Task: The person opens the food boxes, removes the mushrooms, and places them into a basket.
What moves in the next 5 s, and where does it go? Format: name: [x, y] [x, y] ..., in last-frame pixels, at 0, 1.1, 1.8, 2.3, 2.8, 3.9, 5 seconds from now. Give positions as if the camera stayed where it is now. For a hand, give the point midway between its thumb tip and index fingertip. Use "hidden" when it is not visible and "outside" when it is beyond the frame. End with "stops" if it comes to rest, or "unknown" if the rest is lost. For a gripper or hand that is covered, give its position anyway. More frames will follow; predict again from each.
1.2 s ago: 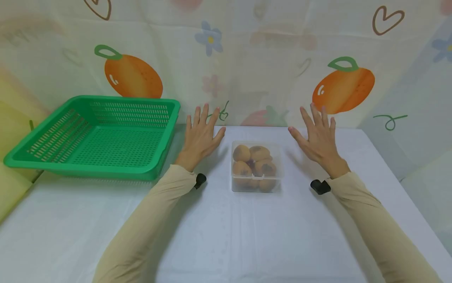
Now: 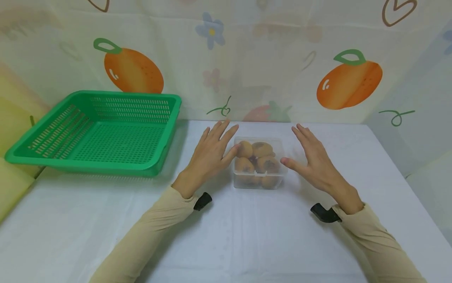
left hand: [234, 136] [257, 167] unknown
right hand: [282, 142] [270, 157] stops

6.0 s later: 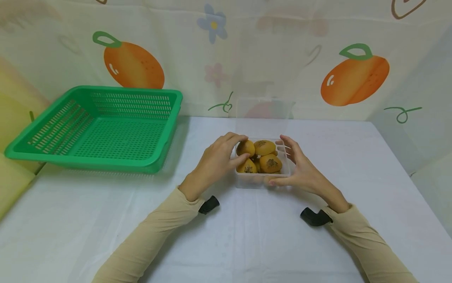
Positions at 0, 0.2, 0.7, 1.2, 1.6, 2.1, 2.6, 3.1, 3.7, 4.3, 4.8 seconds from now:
yellow-brown mushroom: [246, 149] [246, 149] [246, 149] [244, 150] [244, 148] [243, 147] [236, 145] [236, 148] [225, 143] [203, 130] [179, 129]
left hand: [244, 147] [244, 147] [244, 148] [242, 150] [241, 146] [242, 142] [235, 141] [233, 150] [222, 145] [201, 132] [177, 131]

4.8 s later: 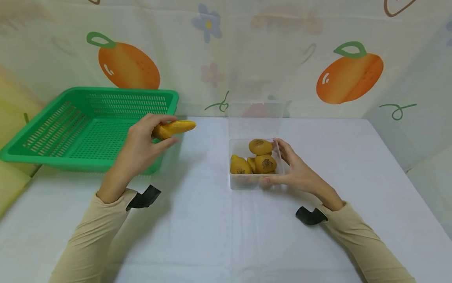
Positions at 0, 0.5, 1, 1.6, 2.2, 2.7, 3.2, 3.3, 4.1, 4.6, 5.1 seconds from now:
yellow-brown mushroom: [174, 129] [151, 124] [140, 130] [139, 141] [137, 155] stops
left hand: [173, 131] [149, 126] [138, 131] [141, 142] [144, 143] [149, 137] [162, 131] [165, 132] [210, 144] [232, 144] [252, 144]

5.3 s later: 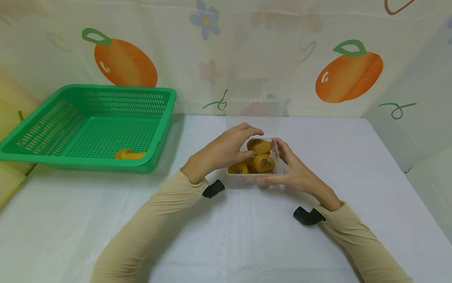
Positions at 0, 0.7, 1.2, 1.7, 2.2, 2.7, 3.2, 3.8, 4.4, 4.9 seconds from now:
yellow-brown mushroom: [259, 146] [257, 148] [244, 148] [237, 149] [231, 150] [223, 149] [205, 138] [163, 125] [141, 126] [133, 131]
left hand: [254, 145] [254, 150] [245, 150] [238, 150] [229, 149] [220, 149] [200, 138] [157, 126] [135, 127] [130, 131]

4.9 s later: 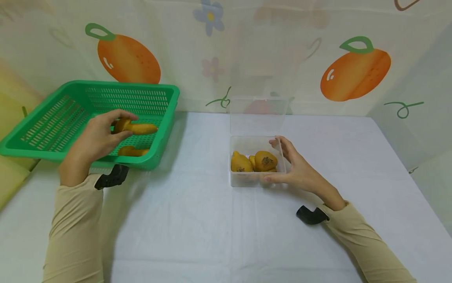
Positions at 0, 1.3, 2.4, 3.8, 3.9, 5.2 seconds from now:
yellow-brown mushroom: [241, 163] [241, 163] [241, 163] [243, 165] [243, 164] [236, 154]
left hand: [133, 128] [152, 127] [208, 145] [239, 162] [239, 162] [232, 158]

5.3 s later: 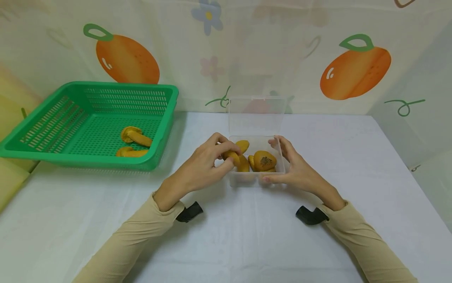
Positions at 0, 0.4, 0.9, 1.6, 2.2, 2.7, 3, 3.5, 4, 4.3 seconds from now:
yellow-brown mushroom: [236, 152] [237, 152] [225, 150] [189, 128] [158, 116] [142, 117] [141, 121] [143, 126] stops
left hand: [232, 158] [235, 160] [219, 155] [185, 130] [155, 117] [140, 117] [140, 119] [141, 123] [142, 122] [149, 122]

